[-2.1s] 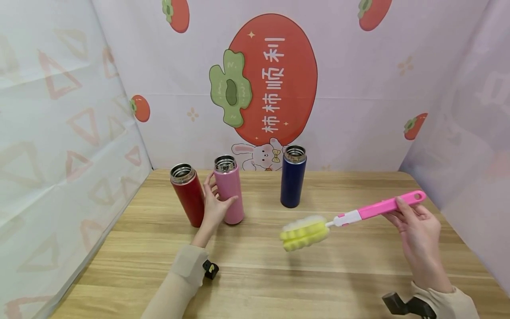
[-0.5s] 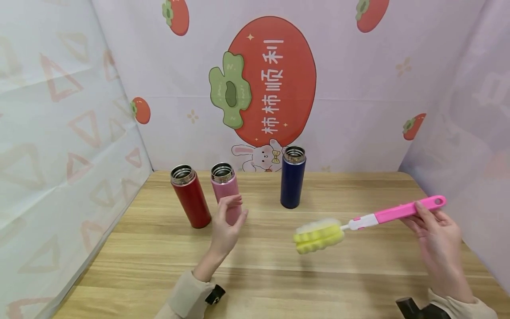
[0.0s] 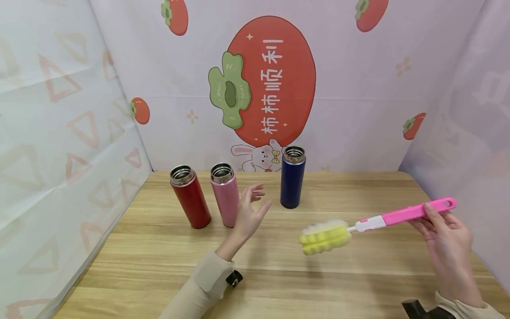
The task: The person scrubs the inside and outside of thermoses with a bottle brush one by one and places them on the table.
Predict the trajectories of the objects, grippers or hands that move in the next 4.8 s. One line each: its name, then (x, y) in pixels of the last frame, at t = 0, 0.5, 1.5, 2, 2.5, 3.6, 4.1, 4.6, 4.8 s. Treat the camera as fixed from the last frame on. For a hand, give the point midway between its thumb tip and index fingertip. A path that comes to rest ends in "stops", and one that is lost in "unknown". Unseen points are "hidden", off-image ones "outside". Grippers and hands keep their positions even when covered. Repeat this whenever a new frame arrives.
dark blue thermos: (292, 178) (292, 178) (292, 178) (291, 184) (290, 198) (279, 239) (278, 243) stops
pink-handled bottle brush with yellow sponge: (376, 222) (382, 224) (382, 224) (386, 223) (386, 222) (390, 208) (389, 194) (370, 183) (362, 178)
left hand: (267, 194) (282, 177) (291, 171) (292, 175) (291, 189) (280, 231) (278, 236) stops
right hand: (429, 205) (436, 207) (436, 209) (441, 208) (443, 208) (446, 196) (448, 182) unknown

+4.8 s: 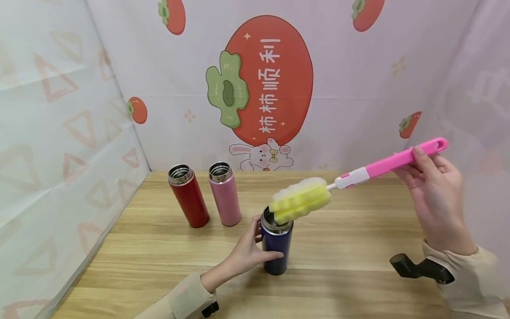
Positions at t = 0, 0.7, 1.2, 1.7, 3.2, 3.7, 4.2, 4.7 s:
dark blue thermos: (276, 241) (276, 243) (276, 243) (276, 242) (276, 242) (268, 241) (263, 238) (254, 236)
pink-handled bottle brush with yellow sponge: (359, 175) (324, 155) (291, 158) (288, 164) (275, 222) (284, 222) (287, 222) (302, 217)
left hand: (276, 235) (276, 234) (275, 234) (275, 234) (276, 234) (273, 236) (270, 239) (263, 238)
right hand: (419, 148) (359, 102) (295, 109) (290, 122) (270, 193) (299, 199) (316, 201) (347, 196)

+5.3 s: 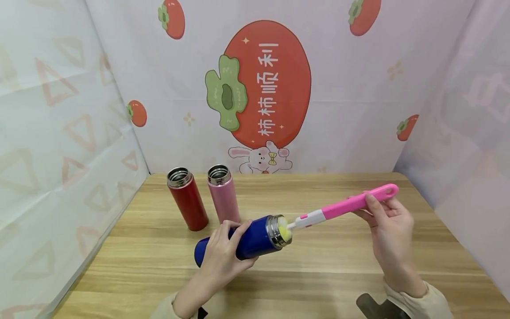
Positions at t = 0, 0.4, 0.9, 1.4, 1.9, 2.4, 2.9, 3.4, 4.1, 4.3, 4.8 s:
pink-handled bottle brush with yellow sponge: (316, 217) (322, 216) (322, 215) (314, 215) (304, 217) (305, 218) (305, 219) (320, 218) (334, 216) (333, 215) (324, 216)
left hand: (255, 242) (252, 242) (254, 240) (252, 239) (251, 237) (264, 237) (260, 237) (259, 240) stops
right hand: (370, 194) (376, 194) (373, 194) (363, 198) (352, 200) unknown

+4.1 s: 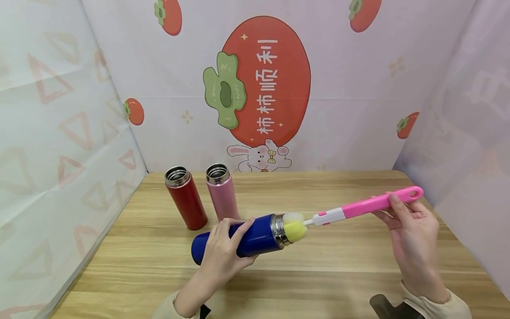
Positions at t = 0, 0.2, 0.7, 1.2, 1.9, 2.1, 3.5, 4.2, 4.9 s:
dark blue thermos: (242, 239) (240, 239) (241, 239) (245, 239) (249, 237) (247, 237) (241, 240) (244, 239) (254, 240)
pink-handled bottle brush with yellow sponge: (335, 214) (334, 214) (324, 215) (296, 224) (296, 223) (306, 219) (329, 218) (315, 219) (292, 229)
left hand: (256, 240) (255, 240) (256, 239) (260, 239) (262, 236) (260, 237) (256, 241) (258, 239) (268, 240)
right hand: (394, 196) (391, 195) (375, 197) (345, 209) (346, 207) (356, 203) (382, 200) (366, 204) (336, 221)

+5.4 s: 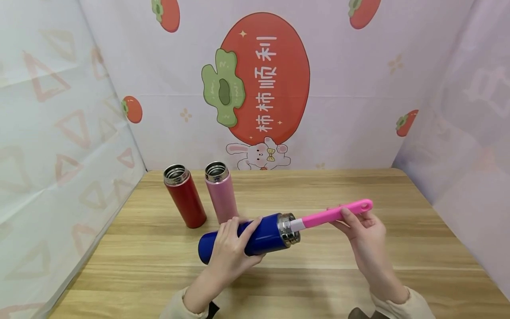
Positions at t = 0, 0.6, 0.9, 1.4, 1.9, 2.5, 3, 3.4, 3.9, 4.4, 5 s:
dark blue thermos: (250, 237) (247, 237) (244, 238) (239, 239) (237, 241) (238, 240) (231, 242) (235, 241) stops
pink-handled bottle brush with yellow sponge: (297, 225) (313, 220) (321, 217) (330, 215) (339, 214) (347, 211) (352, 203) (356, 196) (345, 197) (343, 197) (345, 204)
left hand: (264, 238) (261, 238) (258, 239) (253, 240) (252, 242) (253, 241) (246, 241) (247, 241) (252, 244) stops
right hand: (346, 211) (367, 203) (376, 199) (384, 197) (393, 197) (400, 195) unknown

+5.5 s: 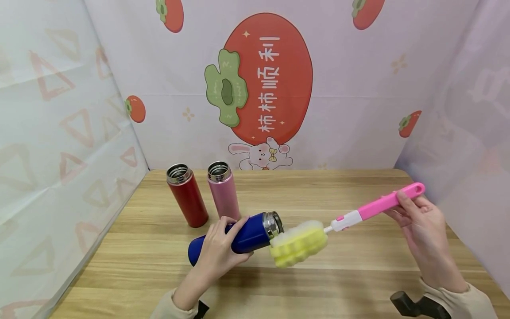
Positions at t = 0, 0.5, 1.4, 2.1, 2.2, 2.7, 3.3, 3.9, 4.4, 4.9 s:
dark blue thermos: (238, 237) (239, 238) (241, 244) (247, 239) (249, 239) (247, 244) (251, 246) (255, 246) (252, 237) (253, 235)
pink-handled bottle brush with yellow sponge: (352, 218) (353, 218) (352, 202) (357, 202) (358, 203) (358, 205) (347, 193) (329, 188) (322, 211) (318, 231)
left hand: (251, 238) (250, 239) (253, 245) (254, 241) (253, 240) (247, 232) (243, 219) (243, 215) (238, 208) (239, 207)
right hand: (400, 194) (398, 193) (403, 183) (411, 185) (411, 185) (408, 185) (394, 176) (373, 172) (358, 185) (348, 195)

